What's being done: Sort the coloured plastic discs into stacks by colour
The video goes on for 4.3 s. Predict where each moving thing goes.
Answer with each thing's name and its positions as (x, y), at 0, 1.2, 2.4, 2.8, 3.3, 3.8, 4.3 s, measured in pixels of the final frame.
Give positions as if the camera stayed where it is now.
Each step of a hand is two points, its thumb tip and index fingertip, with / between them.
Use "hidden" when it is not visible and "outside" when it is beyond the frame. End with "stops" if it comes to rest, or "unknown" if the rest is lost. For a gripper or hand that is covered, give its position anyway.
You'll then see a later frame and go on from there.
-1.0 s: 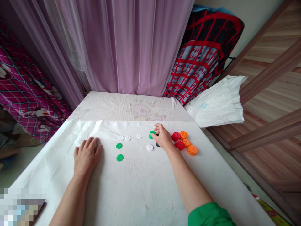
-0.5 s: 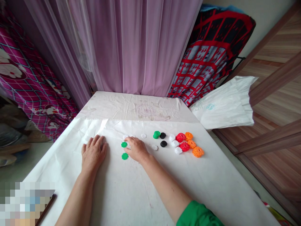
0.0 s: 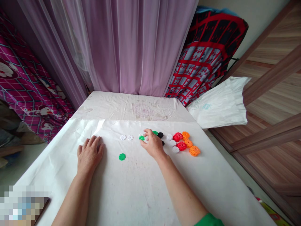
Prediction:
green plastic disc: (142, 137) (154, 134) hidden hidden hidden hidden hidden
green plastic disc: (122, 157) (124, 157) (154, 133) stops
white plastic disc: (141, 136) (141, 136) (141, 136) (144, 142) (152, 147) hidden hidden
right hand: (142, 141)/(143, 132) (126, 159)/(123, 152) (142, 138)/(140, 134) (143, 143)/(143, 135) (155, 149)/(154, 140) (151, 144)/(148, 141) (130, 141)/(129, 135)

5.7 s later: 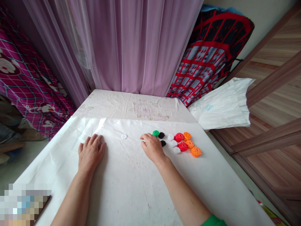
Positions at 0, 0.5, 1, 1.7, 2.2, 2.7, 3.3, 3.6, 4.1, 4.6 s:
white plastic disc: (143, 140) (153, 146) hidden hidden hidden hidden hidden hidden hidden hidden
white plastic disc: (124, 136) (125, 141) (156, 146) hidden hidden hidden hidden hidden hidden hidden
stack of white discs: (153, 147) (153, 147) (153, 147) (162, 156) (178, 155) (179, 156) (179, 156) (179, 156) (179, 156) hidden
pile of mixed coloured discs: (181, 143) (181, 143) (181, 143) (181, 143) (181, 143) (181, 143) (181, 143) (181, 143) (173, 143) (152, 154)
left hand: (102, 142)/(101, 136) (103, 142)/(101, 137) (102, 142)/(101, 136) (103, 141)/(100, 136) (102, 141)/(100, 135) (106, 152)/(101, 144) (123, 164)/(120, 153) (125, 159)/(124, 150) (153, 129)/(151, 126) (136, 142)/(134, 136)
right hand: (144, 141)/(139, 140) (126, 142)/(125, 136) (157, 148)/(155, 142) (163, 157)/(160, 153) (175, 156)/(177, 151) (185, 167)/(182, 162) (213, 144)/(205, 144) (208, 129)/(193, 129) (181, 125)/(172, 127) (144, 133)/(140, 135)

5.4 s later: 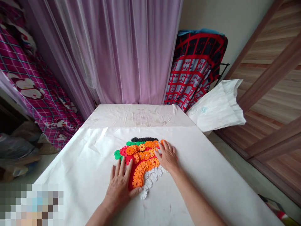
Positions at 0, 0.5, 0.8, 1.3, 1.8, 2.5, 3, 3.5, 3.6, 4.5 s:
pile of mixed coloured discs: (141, 161) (145, 159) (144, 161) (139, 161) (141, 158) (140, 160) (139, 165) (141, 164) (141, 164) (137, 168)
left hand: (138, 186)/(131, 160) (149, 158)/(145, 143) (138, 162)/(136, 150) (130, 181)/(125, 158) (134, 164)/(136, 152) (133, 162)/(130, 148) (133, 153)/(132, 138) (132, 187)/(129, 160) (135, 183)/(131, 156) (122, 184)/(122, 155)
right hand: (156, 150)/(157, 142) (157, 148)/(155, 142) (143, 148)/(144, 141) (144, 188)/(145, 155) (147, 157)/(137, 150) (148, 150)/(144, 142) (133, 146)/(132, 141) (157, 152)/(157, 145) (150, 152)/(146, 146) (150, 178)/(146, 152)

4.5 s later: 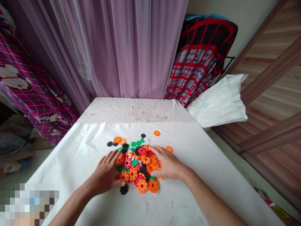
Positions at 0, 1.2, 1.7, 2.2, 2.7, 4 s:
pile of mixed coloured discs: (138, 164) (135, 163) (136, 149) (133, 149) (134, 152) (134, 152)
black plastic disc: hidden hidden hidden (149, 163) (149, 163) (159, 155)
left hand: (122, 181)/(122, 151) (128, 209)/(122, 169) (141, 170)/(136, 152) (119, 162)/(117, 153) (118, 165)/(120, 157) (114, 164)/(116, 157)
right hand: (151, 174)/(147, 149) (155, 205)/(150, 166) (159, 146)/(158, 138) (147, 134)/(143, 132) (157, 168)/(156, 162) (162, 155)/(160, 155)

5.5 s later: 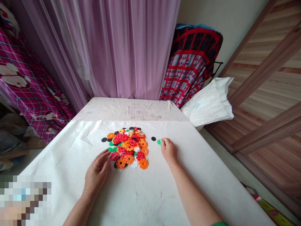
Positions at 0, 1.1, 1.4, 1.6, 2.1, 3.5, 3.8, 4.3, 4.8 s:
orange plastic disc: (143, 164) (143, 164) (144, 164) (145, 163) (157, 144) (156, 144) (156, 144) hidden hidden
right hand: (162, 140)/(160, 142) (155, 146)/(154, 146) (142, 168)/(144, 161) (144, 165)/(144, 161) (157, 145)/(157, 145) (160, 140)/(159, 141) (160, 142)/(158, 140) (156, 146)/(156, 142) (144, 144)/(145, 142)

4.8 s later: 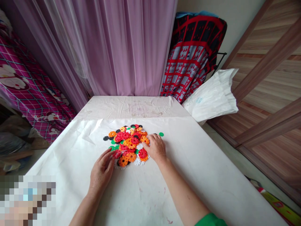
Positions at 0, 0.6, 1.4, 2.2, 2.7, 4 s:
orange plastic disc: (146, 141) (159, 137) (159, 141) hidden hidden hidden
orange plastic disc: hidden (148, 150) (148, 150) (148, 149) (161, 139) (158, 141)
right hand: (145, 142)/(146, 139) (158, 139)/(158, 133) (158, 144)/(156, 137) (149, 153)/(148, 150) (161, 143)/(161, 139) (139, 163)/(141, 155)

